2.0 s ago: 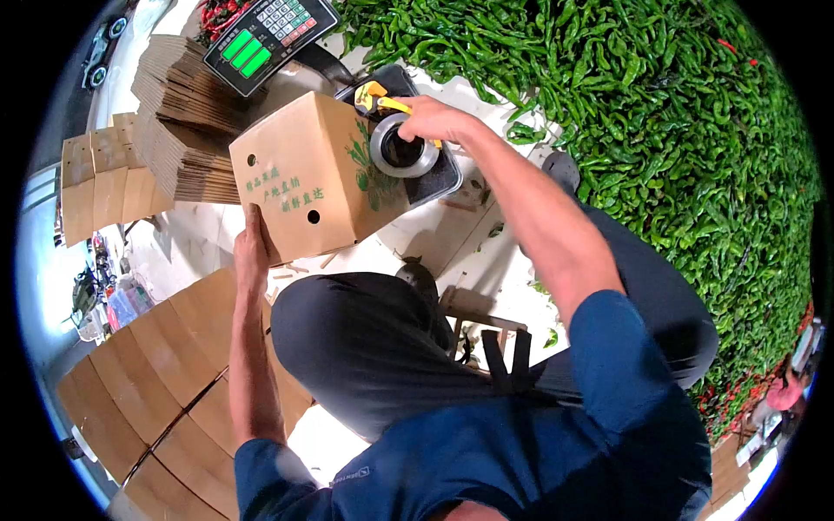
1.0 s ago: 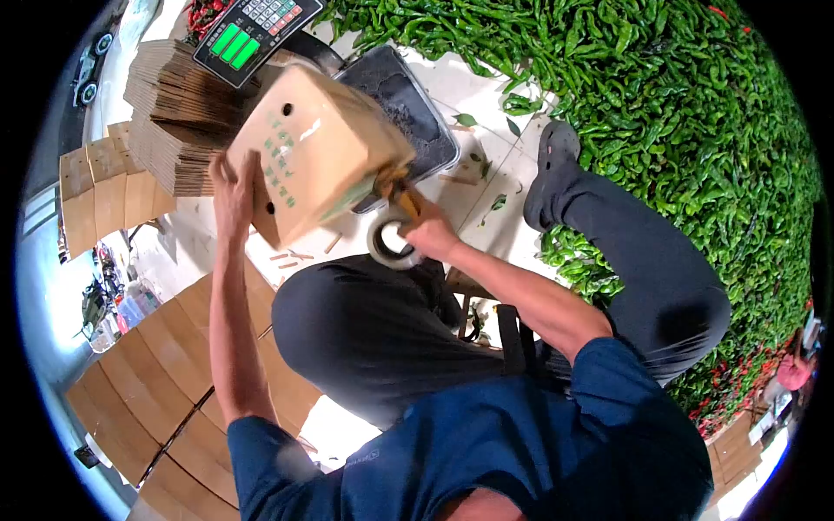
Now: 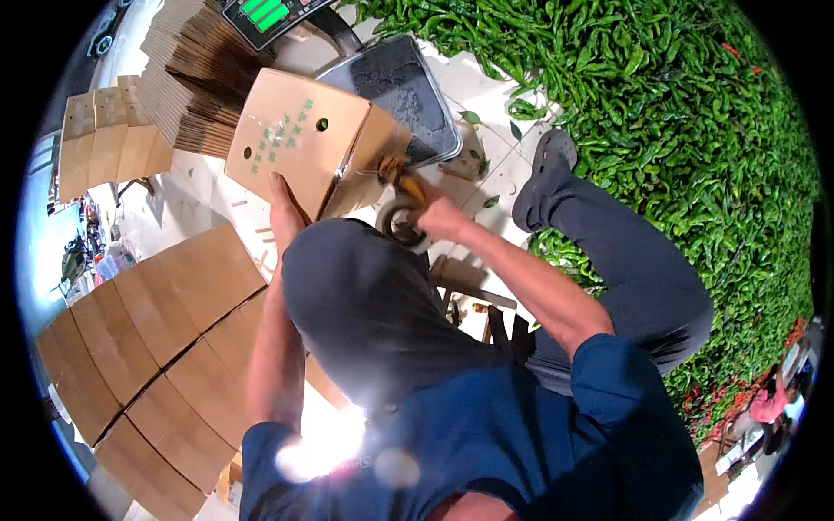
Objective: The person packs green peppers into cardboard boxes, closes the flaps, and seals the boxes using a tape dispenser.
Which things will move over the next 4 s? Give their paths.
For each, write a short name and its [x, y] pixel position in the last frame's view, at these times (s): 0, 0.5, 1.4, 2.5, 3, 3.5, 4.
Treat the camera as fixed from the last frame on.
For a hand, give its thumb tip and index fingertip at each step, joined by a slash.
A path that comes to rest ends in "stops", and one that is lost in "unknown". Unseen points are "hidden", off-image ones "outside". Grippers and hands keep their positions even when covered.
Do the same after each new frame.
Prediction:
cardboard box with green print: [313, 146] [308, 142] [271, 223] [298, 451] [291, 428] stops
cardboard box with green print: hidden hidden hidden hidden hidden [155, 176] [158, 141]
yellow tape dispenser: [401, 202] [418, 201] hidden hidden hidden hidden [328, 240]
left hand: [268, 175]/[294, 166] [274, 171]/[298, 179] [238, 255]/[236, 247] [354, 451]/[352, 435] [380, 410]/[388, 399] [205, 191]/[172, 188] [196, 150]/[166, 139]
right hand: [411, 213]/[412, 163] [416, 203]/[423, 196] [336, 142]/[357, 152] [293, 453]/[271, 432] [273, 346]/[255, 327] [462, 186]/[452, 144] [397, 180]/[382, 138]

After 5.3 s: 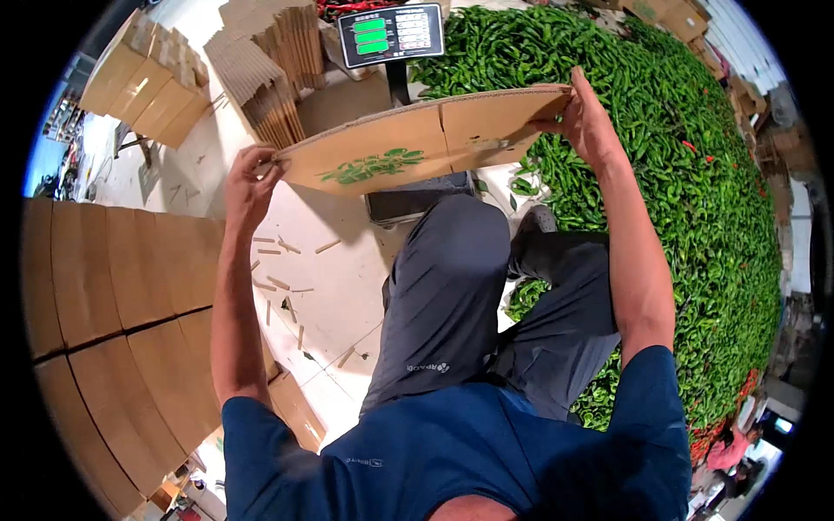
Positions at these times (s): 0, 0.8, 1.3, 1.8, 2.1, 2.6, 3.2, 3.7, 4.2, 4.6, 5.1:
cardboard box with green print: [424, 137] [426, 118] [403, 106] [400, 108] [387, 112] [403, 106] [397, 105] [388, 105] [395, 108] [414, 99] [430, 101]
left hand: [283, 163]/[276, 154] [312, 143]/[298, 116] [297, 99]/[291, 86] [315, 100]/[320, 90] [281, 116]/[277, 117] [365, 91]/[356, 62] [349, 104]/[357, 100] [421, 94]/[397, 67] [428, 96]/[406, 68] [422, 91]/[404, 66] [418, 88]/[401, 70]
right hand: [581, 67]/[534, 81] [527, 85]/[528, 105] [470, 43]/[462, 42] [458, 37]/[469, 36] [434, 59]/[456, 44] [438, 84]/[458, 58] [437, 85]/[454, 57] [434, 82]/[448, 58] [434, 86]/[449, 62] [505, 196]/[512, 200] [459, 276]/[459, 266]

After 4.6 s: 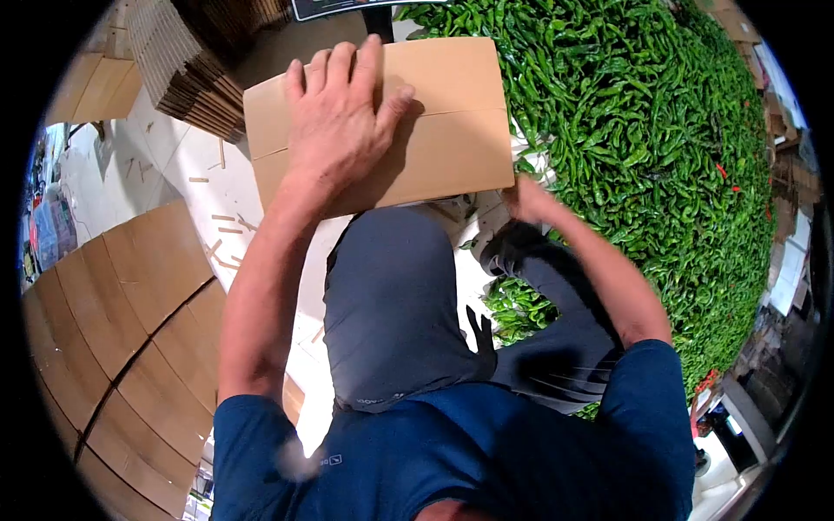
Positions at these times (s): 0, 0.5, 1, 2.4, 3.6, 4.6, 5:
cardboard box with green print: [384, 124] [405, 117] [384, 122] [317, 170] [373, 128] [293, 155] [316, 148]
yellow tape dispenser: hidden [424, 261] [621, 91] [362, 157] [318, 139] [299, 147] [312, 141]
left hand: [404, 89]/[375, 38] [397, 80]/[371, 42] [396, 78]/[367, 40] [330, 89]/[336, 94] [291, 148]/[300, 152] [298, 193]/[229, 113] [300, 184]/[232, 112]
right hand: [504, 199]/[511, 203] [437, 264]/[438, 251] [630, 116]/[636, 86] [496, 118]/[509, 64] [460, 113]/[471, 84] [452, 115]/[458, 82] [461, 115]/[468, 80]

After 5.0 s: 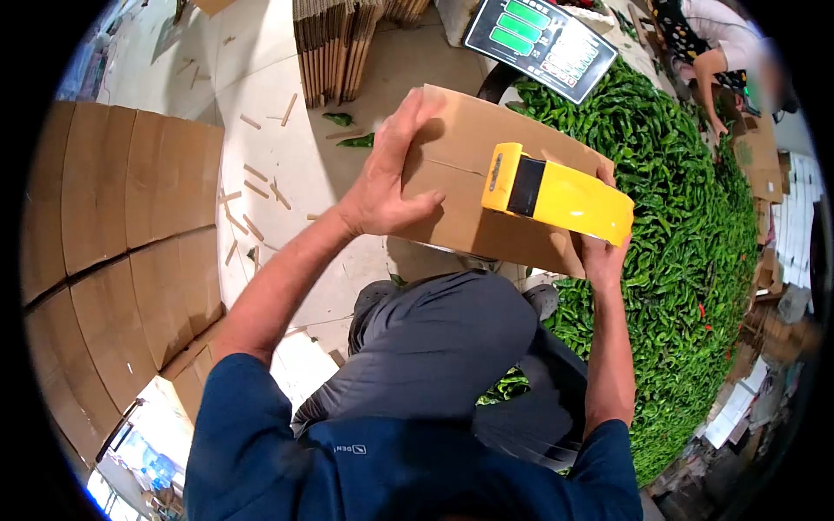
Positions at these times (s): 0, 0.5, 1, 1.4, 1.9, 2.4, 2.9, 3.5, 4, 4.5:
cardboard box with green print: [482, 180] [503, 185] [525, 193] [546, 194] [567, 202] [571, 219] [547, 217] [475, 171] [508, 194] [497, 177]
yellow tape dispenser: [558, 197] [569, 197] [632, 229] [581, 220] [579, 212] [563, 209] [472, 297] [452, 295] stops
left hand: [438, 198]/[424, 93] [431, 200]/[450, 133] [437, 204]/[441, 131] [552, 234]/[561, 152] [584, 234]/[619, 184] [598, 229]/[618, 194] [582, 201]/[602, 163] [373, 161]/[377, 148] [414, 202]/[413, 207] [379, 208]/[393, 204]
right hand: [583, 214]/[589, 188] [600, 224]/[632, 181] [641, 248]/[661, 219] [585, 223]/[586, 204] [580, 231]/[591, 205] [531, 225]/[531, 213] [466, 309]/[465, 287] [568, 198]/[548, 178] [578, 234]/[564, 225] [556, 238]/[541, 233]

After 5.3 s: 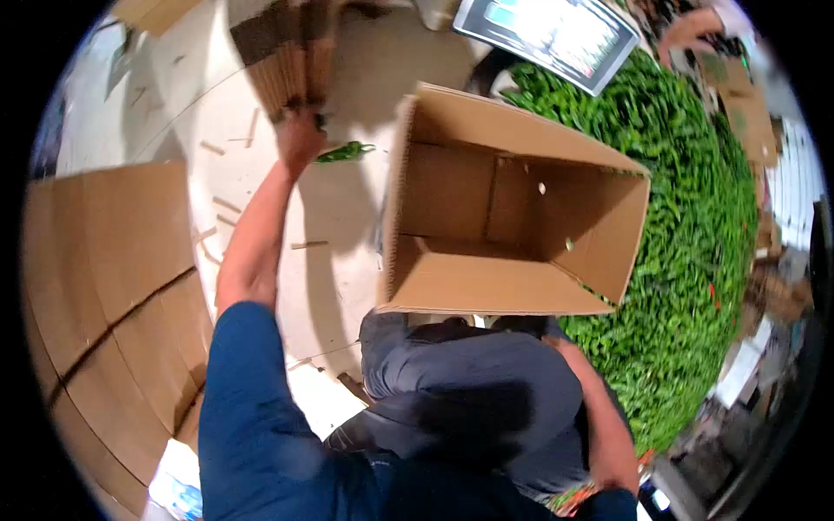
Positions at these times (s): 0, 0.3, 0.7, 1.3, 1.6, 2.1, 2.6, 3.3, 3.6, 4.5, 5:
digital platform scale: [547, 35] [547, 35] [547, 35] [511, 12] outside outside outside stops
pair of green peppers: [335, 146] [312, 141] [256, 133] [517, 156] stops
left hand: [310, 129]/[311, 112] [313, 128]/[301, 109] [316, 153]/[290, 107] [331, 225]/[341, 214] [365, 244]/[375, 236] [373, 209]/[376, 198] [378, 213]/[378, 203] [354, 226]/[350, 224] [379, 233]/[367, 242] [350, 276]/[352, 279] [414, 282]/[406, 277]
right hand: [542, 355]/[545, 339] [578, 310]/[579, 298] [610, 273]/[602, 266] [556, 198]/[529, 200] [526, 176]/[504, 176] [502, 120]/[486, 130] [524, 128]/[530, 102] [540, 134]/[541, 117] [556, 190]/[557, 181] [523, 115]/[519, 98] [538, 132]/[537, 125]

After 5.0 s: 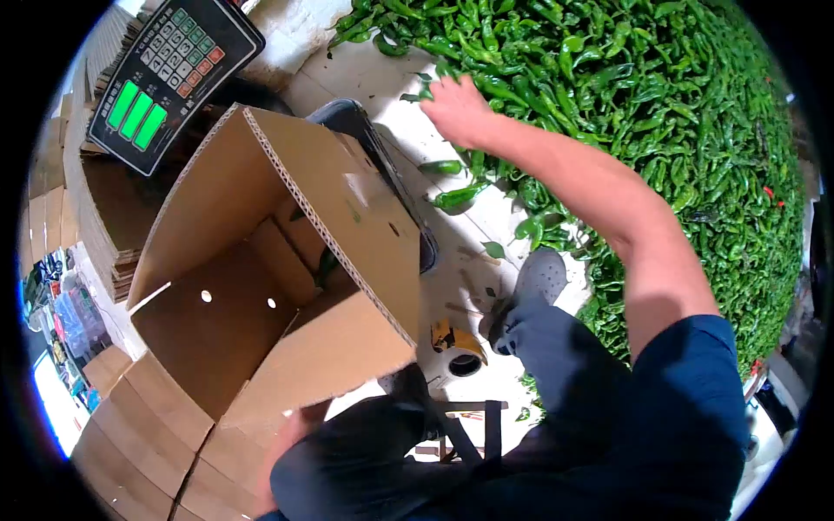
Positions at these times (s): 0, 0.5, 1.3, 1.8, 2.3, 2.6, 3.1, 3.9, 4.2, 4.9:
bunch of green peppers: hidden [517, 120] [520, 66] [546, 152] [553, 142] [564, 152] [618, 180] outside [290, 465] hidden
left hand: [385, 355]/[386, 344] [496, 147]/[436, 129] [504, 63]/[475, 56] [516, 168]/[489, 127] [557, 160]/[524, 122] [575, 178]/[537, 137] [606, 222]/[601, 162] unknown
right hand: [442, 121]/[438, 112] [542, 153]/[544, 151] [539, 90]/[561, 36] [586, 174]/[599, 124] [564, 176]/[583, 117] [569, 193]/[587, 142] [617, 234]/[625, 172] unknown

